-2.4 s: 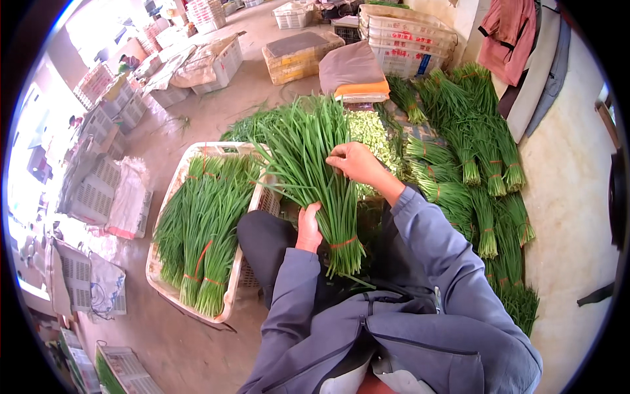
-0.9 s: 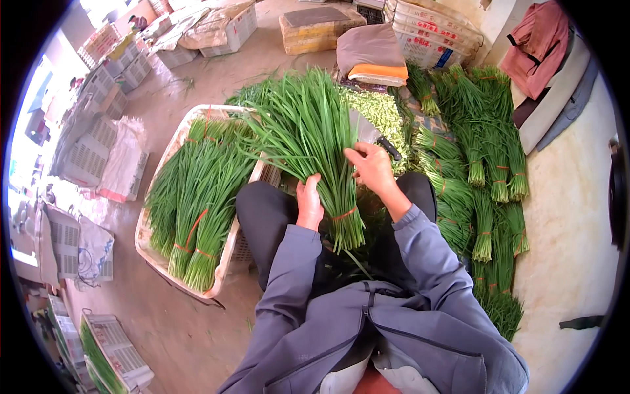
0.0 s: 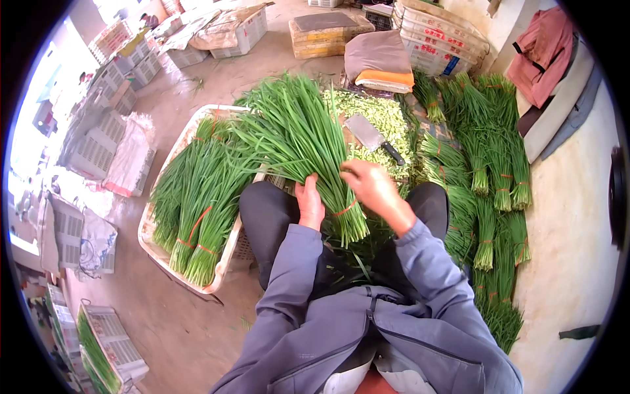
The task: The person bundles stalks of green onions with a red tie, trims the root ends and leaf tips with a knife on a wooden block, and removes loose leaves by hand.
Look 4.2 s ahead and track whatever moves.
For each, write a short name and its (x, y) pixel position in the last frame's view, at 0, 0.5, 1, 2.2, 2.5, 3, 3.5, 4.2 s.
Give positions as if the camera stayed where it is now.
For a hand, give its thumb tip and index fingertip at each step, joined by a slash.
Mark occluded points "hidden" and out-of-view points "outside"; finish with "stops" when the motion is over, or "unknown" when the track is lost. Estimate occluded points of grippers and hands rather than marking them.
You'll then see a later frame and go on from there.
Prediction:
green onion bundle with red tie: (310, 158) (318, 153) (324, 154) (333, 152) (336, 156) (348, 157) (347, 157) (341, 161)
long loose green leaf: hidden (329, 250) (348, 281) stops
left hand: (314, 173)/(313, 164) (326, 176)/(325, 168) (330, 177)/(326, 168) (337, 182)/(333, 171) (339, 185)/(335, 174) (345, 186)/(343, 176) (346, 187)/(344, 177) (340, 180)/(339, 172)
right hand: (347, 176)/(348, 166) (348, 258)/(343, 256) (329, 148)/(335, 141) (354, 131)/(355, 131) (330, 110)/(338, 100) (351, 89)/(348, 92) (330, 96)/(330, 83) (378, 228)/(385, 209)

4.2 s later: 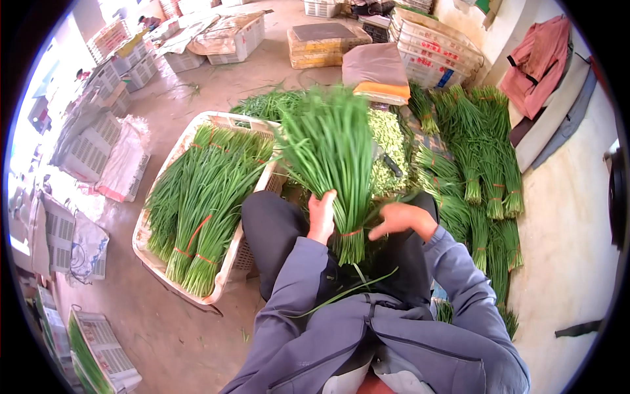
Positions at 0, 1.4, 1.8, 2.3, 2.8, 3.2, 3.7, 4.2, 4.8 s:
green onion bundle with red tie: (337, 172) (333, 172) (328, 175) (320, 175) (332, 173) (330, 174) (321, 175) (317, 168) (315, 179)
left hand: (335, 191)/(335, 183) (323, 185)/(318, 175) (307, 175)/(324, 170) (324, 187)/(321, 178) (321, 187)/(323, 179) (317, 182)/(326, 176) (322, 186)/(318, 176) (325, 184)/(315, 173) (308, 178)/(313, 174)
right hand: (375, 237)/(380, 219) (351, 169)/(351, 156) (352, 202)/(346, 189) (329, 197)/(342, 176) (347, 179)/(351, 171) (336, 205)/(342, 184) (331, 212)/(351, 175) (325, 165)/(329, 162) (442, 140)/(442, 138)

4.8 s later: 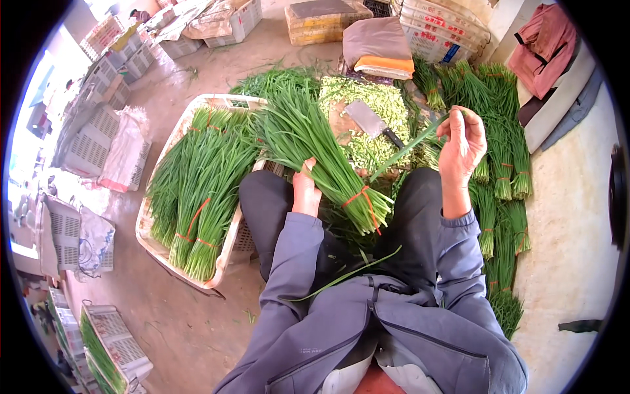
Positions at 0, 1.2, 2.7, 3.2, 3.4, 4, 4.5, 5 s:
green onion bundle with red tie: (315, 156) (321, 145) (300, 161) (296, 157) (340, 145) (189, 125) (185, 188) (195, 175)
left hand: (308, 155)/(313, 151) (319, 160)/(320, 149) (279, 157)/(292, 143) (286, 156)/(298, 145) (322, 144)/(337, 138) (195, 189)/(177, 152) (183, 236)/(163, 211) (184, 237)/(176, 208)
right hand: (447, 115)/(447, 112) (333, 148)/(338, 141) (403, 147)/(403, 141) (386, 180)/(390, 150) (359, 185)/(355, 162) (191, 141)/(183, 140) (272, 190)/(267, 174) (331, 187)/(318, 179)

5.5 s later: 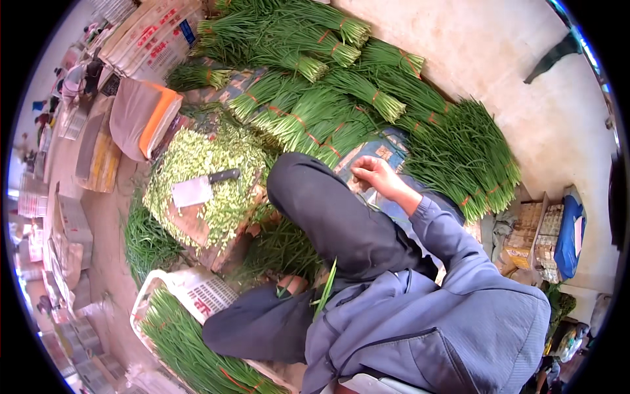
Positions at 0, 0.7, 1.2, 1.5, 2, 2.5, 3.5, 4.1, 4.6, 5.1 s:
green onion bundle with red tie: (305, 113) (307, 113) (173, 136) (180, 252) (210, 247) (191, 242) (195, 256) (199, 255) (199, 253) (193, 258)
cleaver with black handle: (200, 188) (200, 188) (200, 188) (197, 187) (203, 138) (212, 147) (205, 192) (213, 194) (197, 194) (187, 198)
left hand: (236, 377)/(213, 383) (217, 364)/(197, 391) (187, 191)/(126, 160) (164, 234)/(142, 218) (208, 237)/(193, 219) (208, 212)/(171, 211) (220, 207)/(193, 208) (225, 210)/(198, 207) (222, 208)/(200, 206) (218, 212)/(186, 207)
right hand: (352, 176)/(352, 176) (306, 128)/(287, 113) (173, 131)/(152, 93) (214, 171)/(210, 160) (240, 140)/(237, 127) (244, 154)/(241, 147) (239, 195)/(238, 187) (244, 202)/(244, 193) (226, 198)/(228, 193) (210, 199)/(210, 195)

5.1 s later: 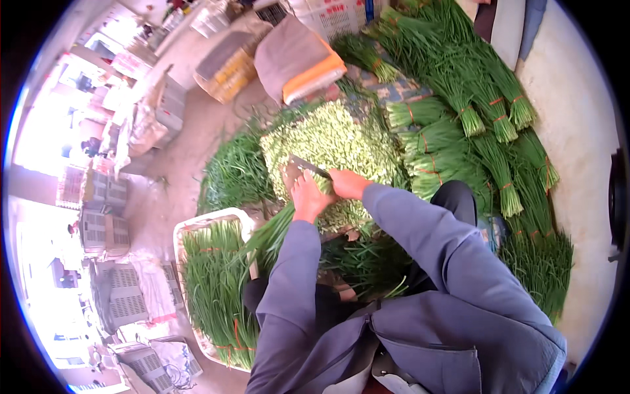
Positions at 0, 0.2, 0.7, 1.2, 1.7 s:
green onion bundle with red tie: (283, 219) (290, 213) (295, 236) (312, 250) (321, 254)
cleaver with black handle: (313, 167) (333, 156) (345, 184) (345, 184) hidden
left hand: (333, 198)/(307, 174) (327, 210)/(295, 176) (306, 217)/(257, 202) (305, 228)/(261, 218) (312, 232)/(277, 211)
right hand: (334, 182)/(335, 179) (348, 170)/(354, 164) (307, 225)/(305, 212) (403, 103)/(399, 102) (303, 223)/(298, 201)

